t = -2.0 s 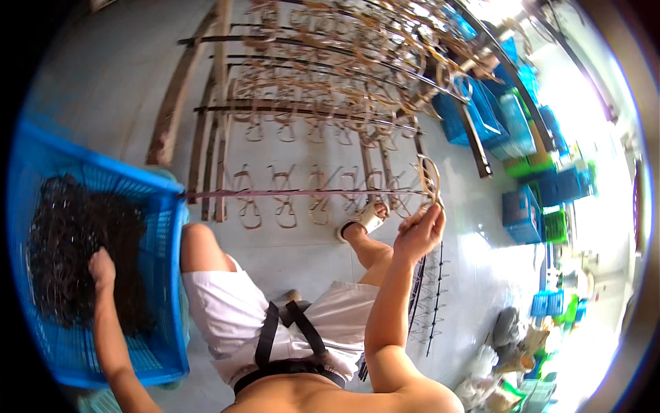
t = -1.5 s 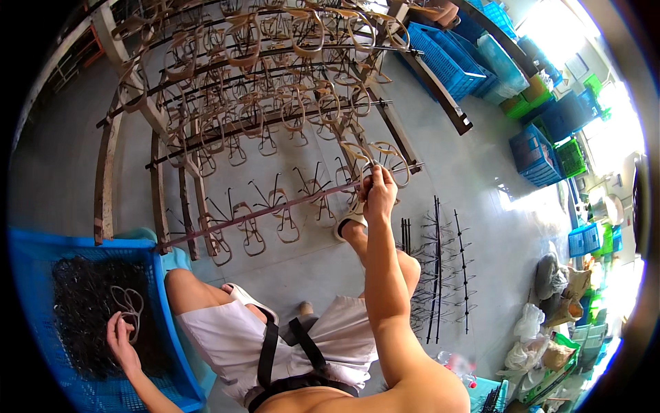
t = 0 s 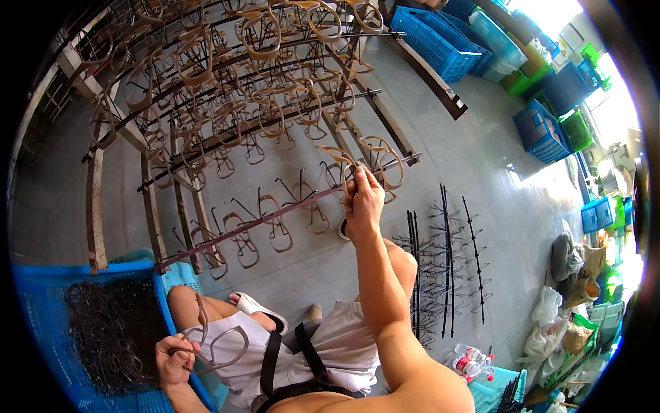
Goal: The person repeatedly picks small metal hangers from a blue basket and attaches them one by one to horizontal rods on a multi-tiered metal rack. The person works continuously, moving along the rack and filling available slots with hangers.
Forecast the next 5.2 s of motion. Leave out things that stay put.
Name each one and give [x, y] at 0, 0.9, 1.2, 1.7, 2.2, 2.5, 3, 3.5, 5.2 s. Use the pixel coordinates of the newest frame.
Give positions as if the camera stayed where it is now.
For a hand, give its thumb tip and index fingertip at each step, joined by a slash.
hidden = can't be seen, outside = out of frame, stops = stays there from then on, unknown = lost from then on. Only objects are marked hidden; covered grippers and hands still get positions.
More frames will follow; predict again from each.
brown eyeglass-shaped frame: [214, 339] [243, 328] [244, 327] [254, 326] [272, 321] [264, 319] [269, 317] [262, 318] [264, 319]
left hand: [182, 355]/[187, 348] [206, 339]/[219, 335] [208, 339]/[221, 334] [217, 339]/[232, 330] [235, 331]/[249, 323] [229, 328]/[244, 322] stops
right hand: [362, 169]/[353, 173] [350, 180]/[343, 186] [350, 180]/[344, 186] [359, 173]/[351, 176] [355, 177]/[347, 178] [356, 175]/[347, 176] [354, 176]/[345, 179] [359, 173]/[351, 171] [350, 178]/[343, 187]

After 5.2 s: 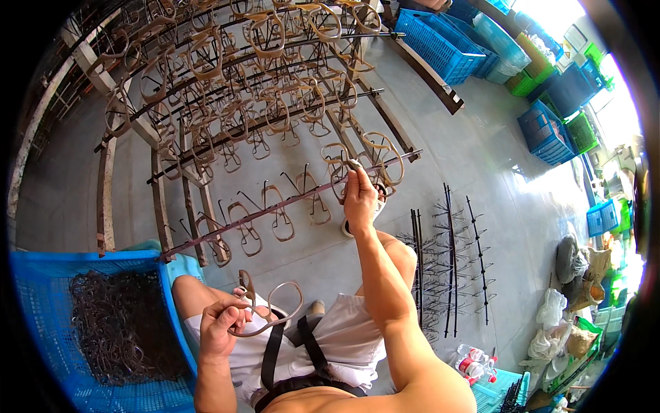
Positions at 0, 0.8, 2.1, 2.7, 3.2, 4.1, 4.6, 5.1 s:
brown eyeglass-shaped frame: [265, 305] [214, 270] [299, 180] stops
brown eyeglass-shaped frame: hidden hidden [251, 302] [247, 296] [251, 297] [260, 215] [265, 190] [264, 190]
left hand: [230, 310]/[244, 307] [219, 304]/[223, 290] [211, 298]/[218, 306] [208, 295]/[221, 302] [209, 296]/[222, 300] [228, 293]/[224, 285] [169, 327]/[158, 330] [169, 329]/[165, 329]
right hand: [352, 172]/[346, 181] [267, 276]/[266, 245] [317, 180]/[309, 184] [308, 185]/[306, 189] [306, 182]/[303, 189] [272, 233]/[267, 226] [279, 189]/[274, 198] [277, 190]/[271, 202]

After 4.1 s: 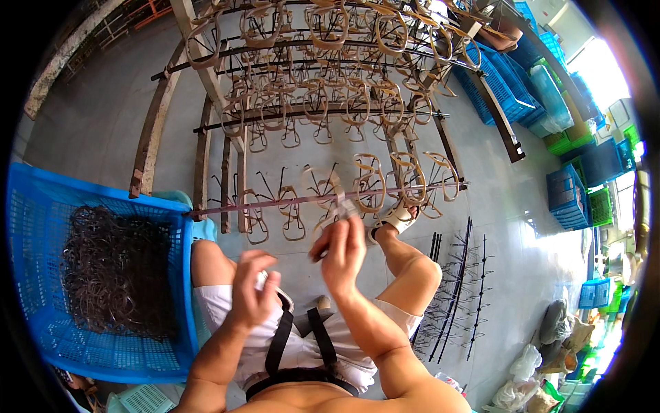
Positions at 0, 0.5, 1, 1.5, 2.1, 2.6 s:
brown eyeglass-shaped frame: [329, 201] [332, 176] [332, 176] [317, 182] [323, 183] [325, 185]
brown eyeglass-shaped frame: hidden hidden hidden [156, 265] [145, 261] [144, 273]
left hand: [269, 271]/[266, 261] [166, 283]/[154, 283] [167, 285]/[161, 283] [156, 268]/[147, 251] [137, 263]/[134, 264] [135, 280]/[139, 277]
right hand: [337, 222]/[331, 214] [347, 180]/[338, 187] [345, 181]/[336, 190] [326, 183]/[322, 191] [333, 180]/[328, 188] [326, 207]/[337, 199]

